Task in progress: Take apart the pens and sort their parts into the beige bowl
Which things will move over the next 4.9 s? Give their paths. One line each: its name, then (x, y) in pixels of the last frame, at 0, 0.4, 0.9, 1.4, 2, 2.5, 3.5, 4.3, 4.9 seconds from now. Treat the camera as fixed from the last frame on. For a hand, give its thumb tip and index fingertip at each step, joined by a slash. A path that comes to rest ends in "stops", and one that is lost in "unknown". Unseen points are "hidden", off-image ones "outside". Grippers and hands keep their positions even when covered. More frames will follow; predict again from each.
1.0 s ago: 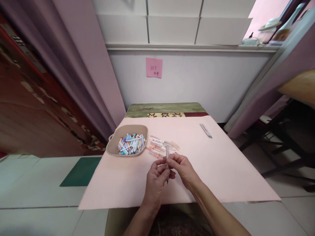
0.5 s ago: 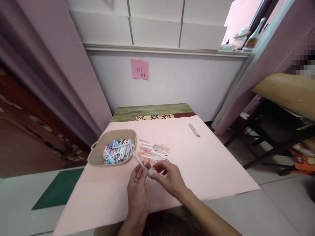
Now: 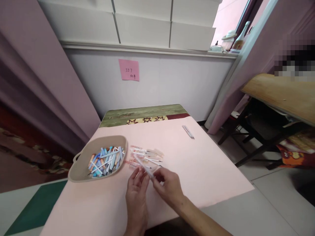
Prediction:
pale lilac pen: (145, 168) (183, 133) (185, 131) (185, 134) stops
left hand: (145, 176)/(138, 169) (139, 178)/(135, 170) (138, 177)/(136, 171) (134, 178)/(132, 174) (130, 180)/(131, 176) stops
right hand: (155, 176)/(155, 177) (188, 138)/(187, 139) (188, 137)/(191, 138) (159, 154)/(158, 156) (147, 149)/(146, 150) (157, 154)/(156, 155) (142, 158)/(142, 157) (142, 154)/(141, 155) (142, 152)/(142, 151)

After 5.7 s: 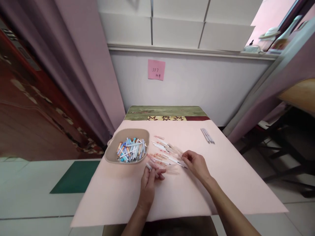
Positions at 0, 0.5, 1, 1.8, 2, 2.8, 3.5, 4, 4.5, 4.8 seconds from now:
white ink refill: (178, 163) (176, 161) (167, 171) (160, 172) (160, 171) (160, 169) (159, 170) (160, 170) hidden hidden
translucent pen lower barrel: hidden hidden hidden hidden hidden (173, 146) (179, 173) (178, 172) (169, 173) (169, 174)
left hand: (156, 169)/(160, 171) (157, 171)/(157, 167) (153, 168)/(154, 168) (157, 170)/(157, 169) (154, 169)/(155, 167) (154, 167)/(155, 165) (153, 169)/(154, 167) (154, 169)/(154, 166) (155, 170)/(155, 168) (155, 170)/(155, 169)
right hand: (182, 159)/(181, 161) (185, 167)/(184, 168) (179, 177)/(179, 178) (165, 176)/(163, 173) (178, 162)/(176, 160) (175, 149)/(174, 149) (182, 175)/(181, 173) (181, 175)/(180, 173) (172, 177)/(171, 174) (168, 176)/(168, 174)

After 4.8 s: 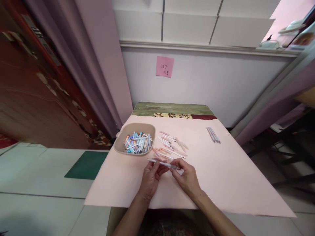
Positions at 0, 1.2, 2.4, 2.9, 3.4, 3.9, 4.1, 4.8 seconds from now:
pale lilac pen upper barrel: (155, 161) (156, 162) (157, 159) (158, 163) (159, 164) (165, 170) (169, 173) (179, 181)
translucent pen lower barrel: (172, 167) (168, 168) (173, 170) (177, 174) (177, 177) (185, 186) (188, 190) (200, 206)
left hand: (159, 162)/(160, 161) (162, 164)/(163, 162) (163, 163)/(163, 163) (167, 169)/(168, 164) (167, 168)/(169, 164) (174, 174)/(175, 169) (178, 178)/(178, 174) (188, 184)/(188, 184)
right hand: (171, 168)/(171, 166) (172, 167)/(172, 177) (179, 175)/(177, 173) (185, 170)/(187, 190) (183, 180)/(183, 188) (185, 188)/(181, 187) (185, 189)/(181, 187) (198, 192)/(191, 208)

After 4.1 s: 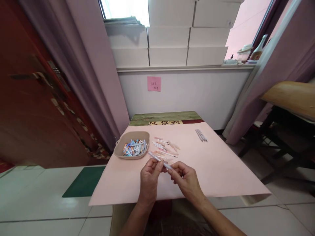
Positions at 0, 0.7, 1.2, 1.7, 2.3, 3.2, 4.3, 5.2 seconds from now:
pale lilac pen upper barrel: (155, 157) (159, 158) (159, 156) (160, 148) (166, 143) (197, 129) (194, 131) (194, 131)
translucent pen lower barrel: (168, 167) (172, 171) (170, 166) (170, 161) (174, 154) hidden (197, 137) (197, 137)
left hand: (163, 163)/(164, 162) (169, 164)/(170, 165) (169, 162)/(170, 161) (168, 154)/(169, 154) (173, 147)/(173, 151) (164, 167)/(165, 167) (160, 167)/(161, 169) (156, 163)/(156, 156)
right hand: (168, 170)/(168, 172) (175, 168)/(173, 183) (171, 169)/(170, 175) (172, 156)/(173, 171) (176, 158)/(174, 160) (199, 135)/(199, 135) (169, 148)/(169, 149) (179, 147)/(179, 148)

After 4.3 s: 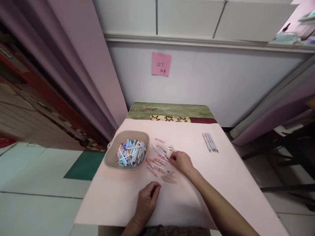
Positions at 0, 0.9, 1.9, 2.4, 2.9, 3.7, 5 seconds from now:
white ink refill: hidden hidden (164, 158) (172, 163) (152, 179) (156, 184) (153, 171)
translucent pink pen lower barrel: hidden hidden hidden hidden hidden (169, 155) (174, 171)
left hand: (159, 187)/(161, 189) (155, 179)/(156, 171) (153, 177)/(155, 175) (162, 178)/(161, 174) (155, 177)/(155, 180) (161, 188)/(159, 187) (156, 172)/(155, 172)
right hand: (173, 159)/(172, 159) (185, 160)/(184, 160) (176, 165)/(172, 166) (178, 170)/(177, 171) (181, 159)/(179, 161) (171, 156)/(171, 158) (175, 177)/(176, 176)

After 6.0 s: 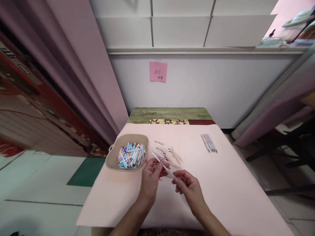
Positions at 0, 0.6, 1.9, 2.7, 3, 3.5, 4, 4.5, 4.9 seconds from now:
white ink refill: (161, 164) (156, 176) (155, 184) (147, 180) (154, 185) (156, 188) (156, 186) (159, 190) (159, 192)
translucent pink pen lower barrel: (172, 175) (159, 184) (154, 191) (149, 189) (156, 194) (157, 199) (157, 197) (158, 201) (157, 203)
translucent pink pen tube: hidden hidden (169, 157) (175, 163) (174, 162) hidden hidden hidden hidden
pink pen upper barrel: hidden hidden hidden hidden hidden hidden (161, 162) (167, 166) (178, 163)
left hand: (164, 162)/(164, 163) (158, 178)/(159, 176) (155, 188)/(155, 180) (150, 184)/(151, 181) (155, 187)/(157, 182) (157, 192)/(157, 187) (156, 190)/(158, 183) (159, 193)/(159, 186) (159, 195)/(159, 188)
right hand: (175, 179)/(174, 176) (176, 168)/(176, 171) (170, 159)/(171, 161) (181, 163)/(181, 164) (178, 164)/(176, 161) (165, 163)/(165, 164) (164, 163)/(163, 163) (167, 169)/(165, 167) (176, 167)/(177, 165)

